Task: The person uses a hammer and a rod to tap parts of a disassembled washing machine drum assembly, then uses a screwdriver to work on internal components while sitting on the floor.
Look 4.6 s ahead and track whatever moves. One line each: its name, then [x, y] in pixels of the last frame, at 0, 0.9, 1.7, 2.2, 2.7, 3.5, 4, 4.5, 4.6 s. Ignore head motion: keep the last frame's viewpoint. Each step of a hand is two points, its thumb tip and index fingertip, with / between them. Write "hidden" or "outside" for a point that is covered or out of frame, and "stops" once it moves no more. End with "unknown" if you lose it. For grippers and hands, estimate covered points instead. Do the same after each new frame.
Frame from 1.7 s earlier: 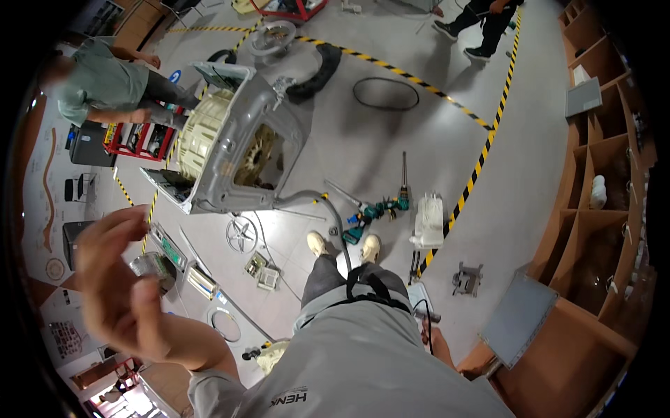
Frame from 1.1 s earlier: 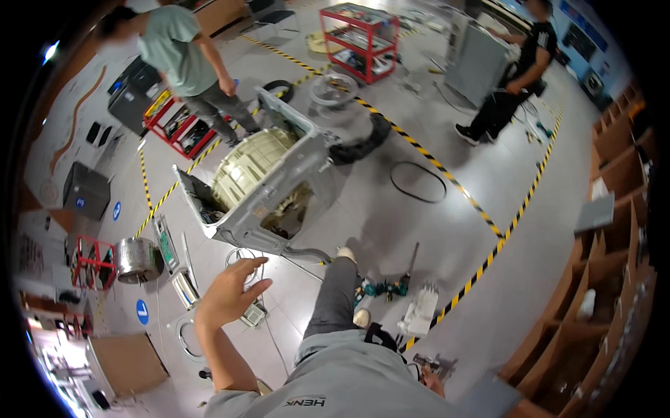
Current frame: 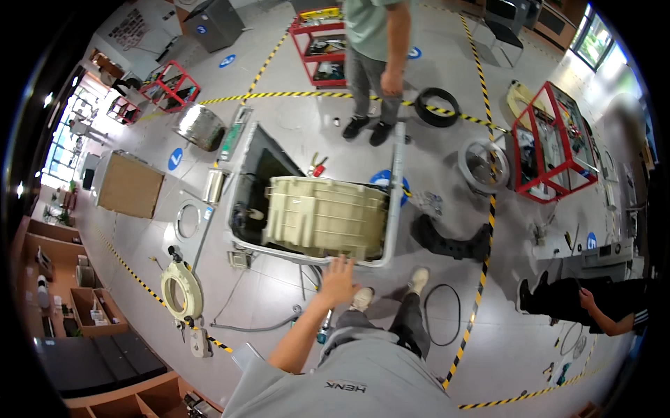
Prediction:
wooden-handled hammer: hidden [473, 348] [486, 330] [485, 328] [485, 307] [466, 332] [431, 385] [441, 387] [443, 388]
left hand: [359, 286]/[350, 258] [349, 282]/[333, 260] [367, 291]/[350, 260] [370, 293]/[350, 263] [362, 294]/[342, 268] [357, 281]/[344, 258] [340, 281]/[334, 249] [343, 263]/[336, 237] [375, 261]/[370, 240]
right hand: [433, 362]/[428, 369] [468, 348]/[464, 359] [482, 337]/[484, 344] [479, 335]/[482, 345] [481, 313]/[486, 321] [458, 335]/[455, 347] [425, 382]/[419, 391] [436, 386]/[430, 394] [437, 387]/[431, 395]

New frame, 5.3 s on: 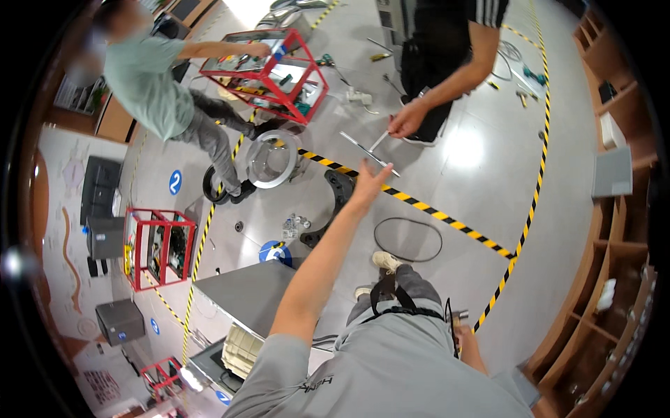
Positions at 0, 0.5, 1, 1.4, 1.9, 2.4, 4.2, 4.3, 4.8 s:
wooden-handled hammer: [457, 320] [472, 313] [472, 287] [467, 259] [446, 260] [389, 307] outside outside outside
metal T-handle socket wrench: [379, 141] [372, 142] [319, 156] [267, 228] [297, 407] [377, 412] outside outside outside
left hand: [389, 167]/[369, 163] [367, 149]/[378, 158] [297, 176]/[308, 200] [246, 269]/[268, 285] outside outside/[396, 416] outside outside [271, 407]/[259, 401]
right hand: [448, 326]/[454, 332] [465, 318]/[468, 324] [468, 293]/[473, 298] [465, 266]/[470, 269] [451, 266]/[458, 261] [401, 310]/[405, 303] outside outside outside

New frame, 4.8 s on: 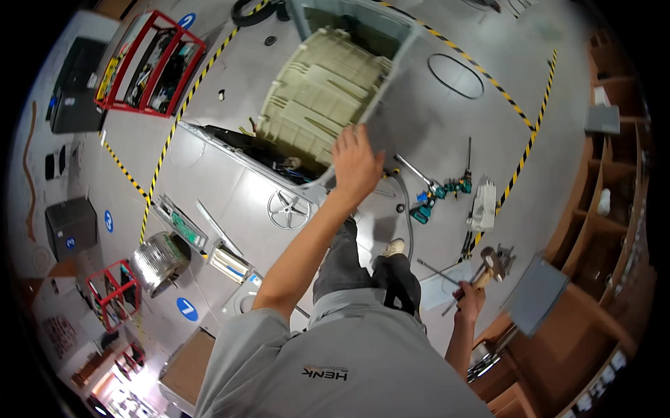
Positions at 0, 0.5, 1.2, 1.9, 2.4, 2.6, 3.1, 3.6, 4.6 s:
wooden-handled hammer: [488, 272] [470, 244] [464, 265] [454, 276] [459, 270] [462, 261] [449, 238] [428, 198] [413, 175]
metal T-handle socket wrench: [448, 279] [450, 270] hidden hidden [446, 305] [445, 280] [433, 243] [410, 197] [365, 155]
left hand: [381, 150]/[365, 125] [375, 138]/[368, 120] [382, 131]/[376, 119] [381, 133]/[376, 121] [375, 140]/[374, 127] [365, 137]/[366, 124] [350, 133]/[351, 121] [387, 185]/[383, 184] [364, 147]/[365, 149]
right hand: [466, 282]/[468, 281] [460, 264]/[465, 264] [453, 280]/[459, 274] [446, 288]/[450, 284] [450, 291]/[455, 290] [453, 281]/[458, 280] [437, 252]/[440, 253] [414, 204]/[417, 205] [404, 178]/[405, 178]

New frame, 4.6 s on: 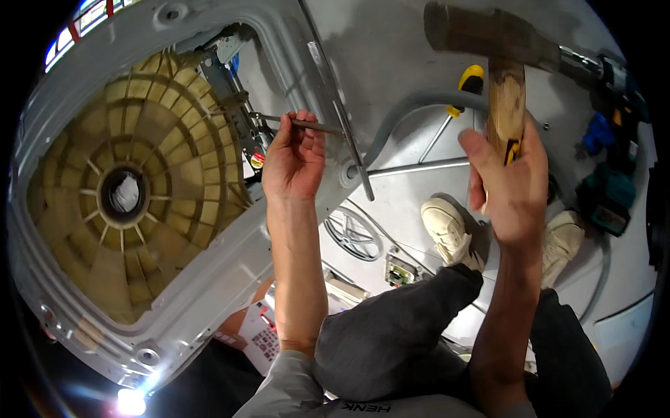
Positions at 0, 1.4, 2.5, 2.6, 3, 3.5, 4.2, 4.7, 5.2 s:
wooden-handled hammer: [506, 84] [443, 118] [388, 123] [385, 119] [375, 113] [468, 110] [424, 106] [368, 112] [486, 112]
metal T-handle socket wrench: [312, 125] [294, 127] [293, 109] stops
left hand: [279, 119]/[288, 117] [266, 123]/[277, 119] [267, 112]/[277, 109] [265, 111]/[276, 107] [268, 114]/[276, 109] [265, 116]/[272, 112] [265, 115]/[274, 110] [271, 113]/[280, 109] [264, 115]/[272, 111]
right hand: [462, 133]/[478, 117] [412, 150]/[433, 143] [379, 155]/[384, 158] [374, 147]/[380, 153] [366, 139]/[372, 149] [450, 120]/[448, 128] [407, 130]/[412, 135] [358, 147]/[372, 146] [474, 122]/[469, 129]

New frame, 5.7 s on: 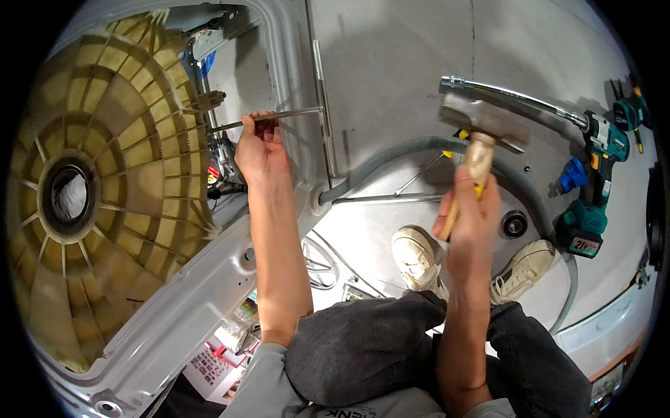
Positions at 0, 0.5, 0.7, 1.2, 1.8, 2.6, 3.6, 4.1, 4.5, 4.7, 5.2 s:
wooden-handled hammer: [478, 153] [420, 140] [488, 151] [524, 165] [544, 162] [506, 152] [506, 114] [495, 81] [505, 51] stops
metal T-handle socket wrench: [277, 116] [272, 119] [272, 116] [277, 117] [277, 117] [273, 113] [383, 166] [358, 250] [321, 298] [318, 311] [321, 309]
left hand: [241, 118]/[252, 116] [236, 120]/[249, 117] [235, 120]/[249, 116] [238, 120]/[252, 118] [238, 121]/[254, 116] [233, 120]/[247, 114] [384, 160]/[394, 166] [365, 253]/[367, 251] [329, 299]/[331, 300] [318, 309]/[323, 309] [316, 308]/[321, 308]
right hand: [467, 167]/[457, 176] [403, 166]/[402, 174] [480, 165]/[467, 174] [507, 174]/[497, 180] [536, 170]/[524, 177] [501, 163]/[493, 170] [500, 131]/[493, 130] [470, 122]/[504, 97] [224, 125]/[221, 123] [213, 121]/[206, 122] [208, 123]/[203, 122]

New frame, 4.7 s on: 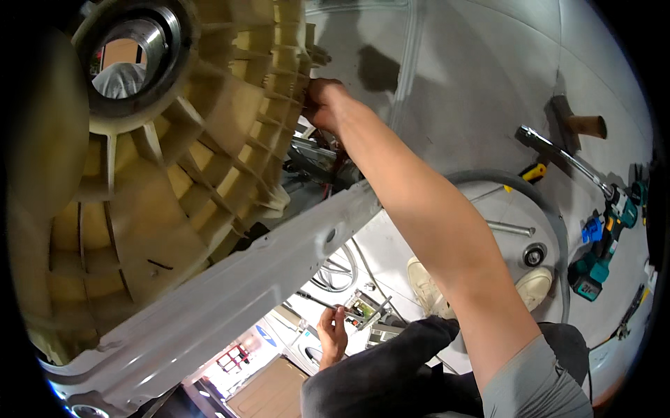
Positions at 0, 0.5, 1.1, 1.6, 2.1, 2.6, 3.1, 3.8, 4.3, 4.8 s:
metal T-handle socket wrench: [340, 311] [341, 310] [341, 308] [337, 310] [340, 305] [338, 306] [337, 304] [365, 286] [359, 282] [362, 282]
yellow and black screwdriver: [511, 186] [511, 186] [511, 186] [511, 186] [511, 186] [511, 186] [511, 186] [511, 185] [554, 171] [547, 215]
left hand: [341, 310]/[344, 311] [336, 308]/[340, 309] [337, 306]/[341, 307] [333, 307]/[338, 308] [335, 303]/[340, 303] [336, 304]/[341, 303] [339, 302]/[344, 304] [359, 277]/[365, 284] [361, 282]/[365, 283] [371, 279]/[371, 277]
right hand: [298, 81]/[288, 79] [295, 80]/[285, 78] [288, 85]/[285, 83] [284, 82]/[285, 84] [288, 82]/[283, 83] [288, 81]/[285, 82] [299, 90]/[302, 90] [542, 178]/[534, 169] [576, 197]/[575, 176] [560, 258]/[562, 229]

